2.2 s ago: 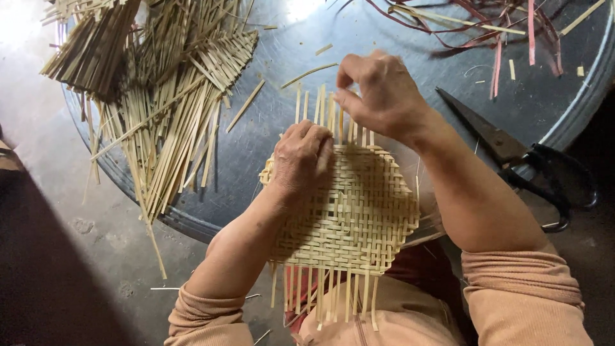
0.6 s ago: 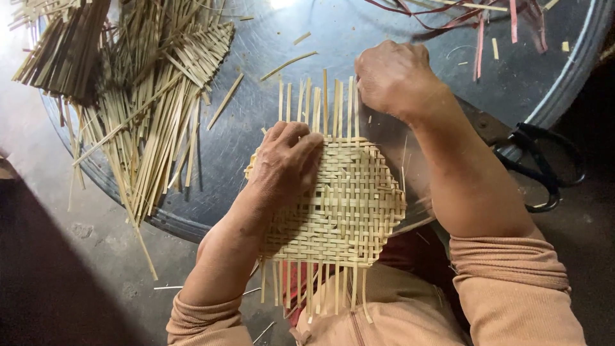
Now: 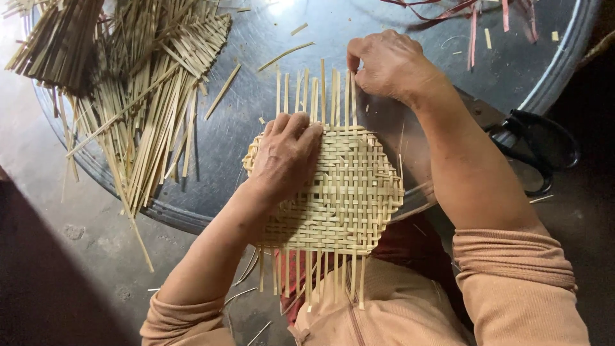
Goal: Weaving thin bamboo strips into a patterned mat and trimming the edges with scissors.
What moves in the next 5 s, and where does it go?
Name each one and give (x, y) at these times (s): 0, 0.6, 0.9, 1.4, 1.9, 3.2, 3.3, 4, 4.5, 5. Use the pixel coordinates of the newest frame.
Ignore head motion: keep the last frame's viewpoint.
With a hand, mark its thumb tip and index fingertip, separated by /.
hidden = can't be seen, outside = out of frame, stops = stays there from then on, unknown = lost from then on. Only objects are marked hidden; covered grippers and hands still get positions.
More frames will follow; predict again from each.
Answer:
woven bamboo mat: (322, 189) (321, 195) (320, 196) (322, 206) (316, 217) (326, 204) (326, 203) (327, 211) (325, 216) (323, 230)
left hand: (318, 137)/(316, 134) (311, 134)/(312, 137) (327, 131)/(326, 127) (335, 114)/(336, 106) (311, 111)/(310, 103) (322, 141)/(319, 147) (321, 142)/(319, 149) (335, 97)/(350, 112) (338, 110)/(327, 93) (334, 145)/(337, 138)
right hand: (360, 72)/(354, 70) (354, 107)/(350, 67) (360, 120)/(340, 104) (379, 124)/(368, 104) (348, 154)/(349, 137) (360, 145)/(356, 149) (362, 145)/(359, 149) (355, 137)/(354, 136) (350, 148)/(350, 148) (343, 162)/(343, 162)

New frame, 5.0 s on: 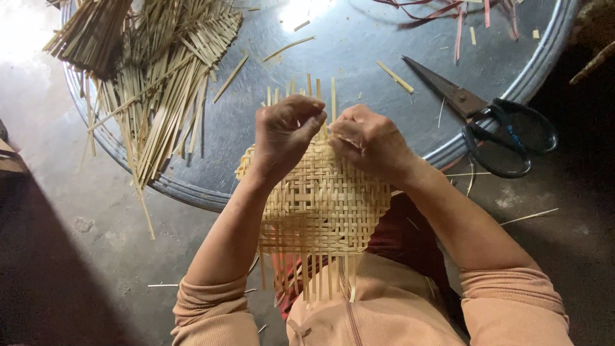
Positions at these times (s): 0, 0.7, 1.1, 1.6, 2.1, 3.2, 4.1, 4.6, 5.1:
woven bamboo mat: (313, 195) (314, 197) (313, 198) (313, 202) (314, 201) (316, 209) (311, 206) stops
left hand: (325, 113)/(327, 106) (301, 136)/(298, 142) (305, 130)/(311, 113) (305, 106)/(309, 99) (306, 126)/(311, 123) (296, 148)/(288, 159) (288, 133)/(290, 134) (289, 143)/(286, 142) (291, 144)/(287, 143)
right hand: (335, 136)/(335, 136) (339, 141)/(339, 146) (331, 140)/(334, 140) (323, 139)/(325, 137) (322, 135)/(328, 136) (328, 154)/(326, 156) (307, 143)/(308, 145) (311, 152)/(310, 145) (296, 159)/(305, 156)

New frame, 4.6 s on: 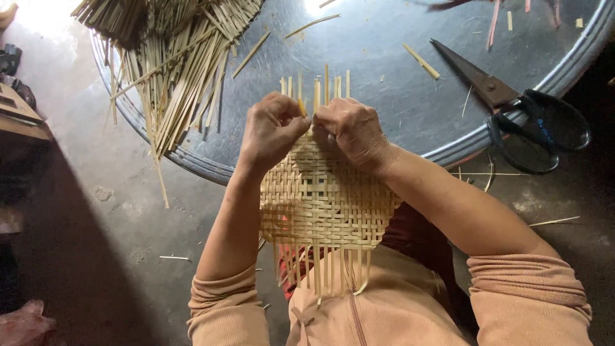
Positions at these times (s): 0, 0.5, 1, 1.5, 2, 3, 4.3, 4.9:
woven bamboo mat: (323, 188) (320, 191) (320, 192) (325, 189) (330, 180) (352, 172) (345, 176) (345, 176)
left hand: (305, 122)/(302, 121) (307, 123)/(303, 122) (302, 143)/(303, 138) (297, 141)/(288, 120) (279, 128)/(260, 93) (311, 109)/(315, 97) (311, 113)/(310, 104) (311, 114)/(310, 106)
right hand: (326, 134)/(326, 127) (311, 140)/(320, 138) (322, 139)/(323, 137) (358, 121)/(352, 109) (359, 128)/(348, 130) (361, 95)/(353, 89) (342, 119)/(331, 118) (334, 114)/(330, 120)

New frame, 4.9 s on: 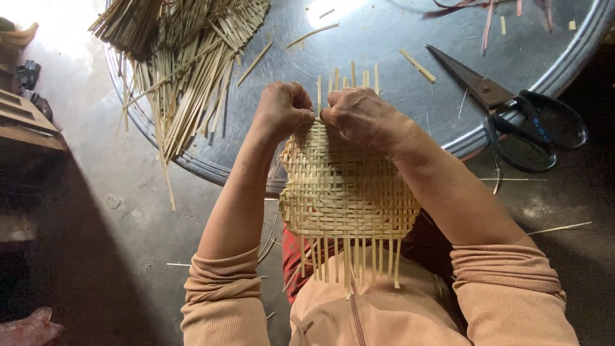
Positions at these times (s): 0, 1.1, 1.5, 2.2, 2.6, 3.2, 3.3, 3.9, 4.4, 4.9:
left hand: (312, 118)/(311, 111) (308, 105)/(310, 110) (310, 106)/(310, 113) (306, 103)/(307, 107) (301, 103)/(302, 107) (301, 106)/(303, 110) (304, 105)/(305, 109) (321, 131)/(313, 134) (334, 124)/(334, 120) (337, 117)/(331, 125)
right hand: (334, 117)/(331, 123) (338, 76)/(327, 63) (346, 74)/(333, 56) (345, 78)/(334, 54) (347, 86)/(341, 87) (321, 95)/(319, 90) (314, 98)/(318, 96) (332, 112)/(332, 116) (336, 111)/(334, 110) (353, 82)/(335, 55)

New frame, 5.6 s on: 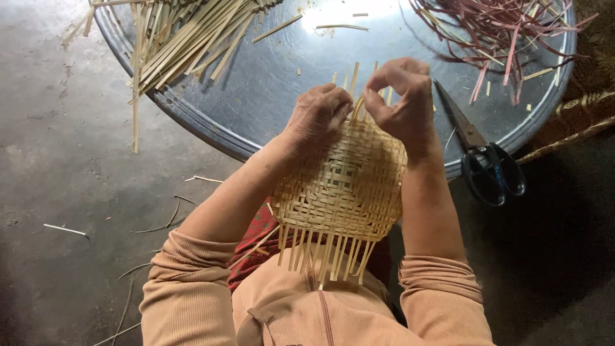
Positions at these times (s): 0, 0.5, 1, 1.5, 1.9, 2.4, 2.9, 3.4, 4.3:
left hand: (349, 106)/(346, 108) (349, 121)/(339, 126) (349, 124)/(343, 124) (329, 127)/(337, 102) (331, 117)/(340, 91) (361, 117)/(339, 123) (361, 120)/(344, 127) (357, 121)/(343, 126) (369, 96)/(365, 88)
right hand: (368, 89)/(373, 93) (367, 86)/(368, 76) (373, 113)/(360, 125) (382, 122)/(380, 111) (380, 122)/(383, 115) (378, 122)/(378, 123) (384, 127)/(386, 127) (384, 133)/(384, 135) (387, 116)/(386, 117)

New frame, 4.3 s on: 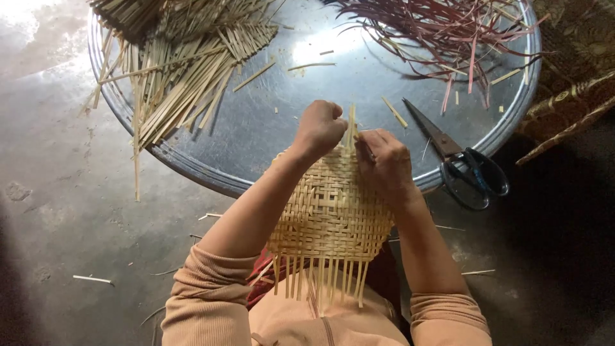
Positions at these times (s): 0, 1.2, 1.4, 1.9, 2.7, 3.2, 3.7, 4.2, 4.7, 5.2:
woven bamboo mat: (330, 202) (329, 210) (329, 211) (329, 216) (330, 219) (326, 214) (322, 202) stops
left hand: (342, 123)/(340, 116) (340, 145)/(340, 146) (338, 146)/(338, 148) (340, 151)/(337, 150) (329, 159)/(332, 165) (311, 156)/(309, 165) (321, 140)/(320, 142) (329, 145)/(316, 146) (330, 115)/(322, 131) (324, 127)/(324, 129)
right hand: (355, 140)/(355, 141) (355, 146)/(352, 152) (355, 147)/(355, 148) (346, 160)/(352, 162) (343, 164)/(352, 167) (343, 160)/(351, 163) (348, 155)/(353, 154) (342, 153)/(345, 153) (336, 145)/(338, 149) (338, 148)/(340, 148)

